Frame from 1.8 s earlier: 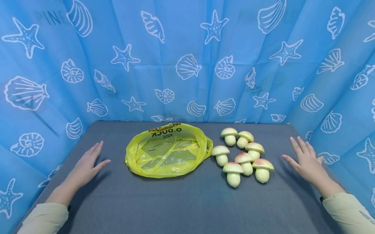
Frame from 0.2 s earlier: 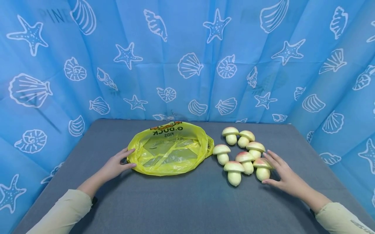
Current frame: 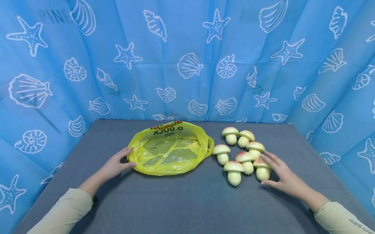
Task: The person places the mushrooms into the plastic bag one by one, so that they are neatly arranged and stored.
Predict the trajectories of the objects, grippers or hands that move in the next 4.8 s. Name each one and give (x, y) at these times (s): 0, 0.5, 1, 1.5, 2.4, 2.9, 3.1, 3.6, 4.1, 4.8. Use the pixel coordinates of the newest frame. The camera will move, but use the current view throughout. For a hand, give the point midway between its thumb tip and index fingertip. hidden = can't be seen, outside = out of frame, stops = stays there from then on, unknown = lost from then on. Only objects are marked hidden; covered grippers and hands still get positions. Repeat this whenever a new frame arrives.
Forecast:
pale toy mushroom with pink-tinged cap: (263, 169) (263, 169) (264, 169) (265, 167) (263, 159) (260, 153) (256, 151) (248, 145) (239, 141) (227, 138)
right hand: (264, 169) (263, 169) (265, 169) (267, 166) (266, 158) (262, 155) (259, 152) (251, 146) (241, 142) (229, 139)

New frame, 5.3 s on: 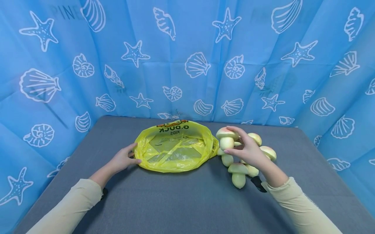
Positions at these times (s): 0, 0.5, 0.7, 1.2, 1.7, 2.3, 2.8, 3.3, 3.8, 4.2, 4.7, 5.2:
pale toy mushroom with pink-tinged cap: (227, 138) (219, 137) (216, 136) (208, 135) (198, 134) (191, 131) (186, 133) (183, 133) (177, 134) (172, 133) (168, 132) (164, 133)
right hand: (229, 138) (220, 137) (217, 136) (209, 135) (200, 134) (194, 130) (188, 132) (186, 132) (179, 131) (175, 132) (170, 131) (168, 133)

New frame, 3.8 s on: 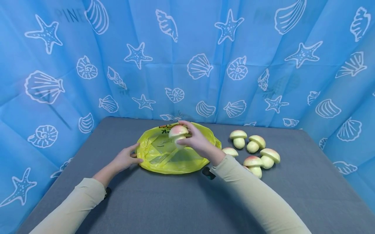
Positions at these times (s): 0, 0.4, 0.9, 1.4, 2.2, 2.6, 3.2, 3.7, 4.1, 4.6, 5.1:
pale toy mushroom with pink-tinged cap: (179, 135) (174, 135) (170, 133) (166, 135) (160, 136) stops
right hand: (181, 132) (177, 134) (172, 132) (170, 134) (166, 137) (166, 136) (166, 136) (171, 134) (175, 130) (183, 127) (189, 126)

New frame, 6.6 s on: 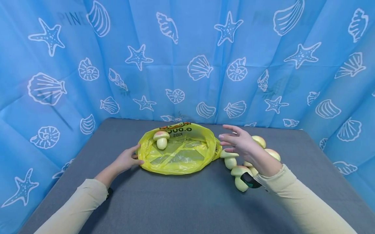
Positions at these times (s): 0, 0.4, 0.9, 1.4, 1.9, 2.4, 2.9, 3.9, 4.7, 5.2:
right hand: (225, 130) (232, 131) (236, 132) (244, 133) (253, 133) (262, 134) (271, 134) (281, 137) (283, 143) (282, 147)

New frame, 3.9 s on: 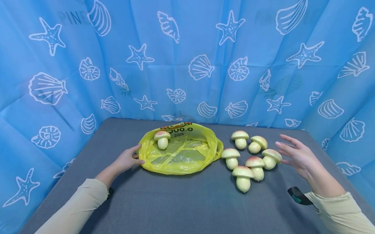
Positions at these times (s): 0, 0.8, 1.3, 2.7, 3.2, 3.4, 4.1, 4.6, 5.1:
pale toy mushroom with pink-tinged cap: (271, 159) (271, 159) (271, 159) (271, 159) (271, 159) (270, 158) (276, 158) (277, 154) (273, 149)
right hand: (283, 138) (285, 144) (284, 147) (278, 151) (277, 152) (277, 153) (282, 151) (284, 148) (280, 144)

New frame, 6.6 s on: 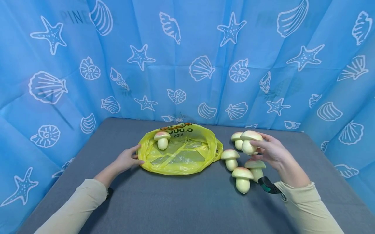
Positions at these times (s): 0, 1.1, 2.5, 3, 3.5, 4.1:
pale toy mushroom with pink-tinged cap: (250, 142) (229, 138) (207, 135) (203, 136) (199, 136) (193, 136)
right hand: (254, 136) (232, 134) (212, 132) (208, 134) (204, 134) (199, 133)

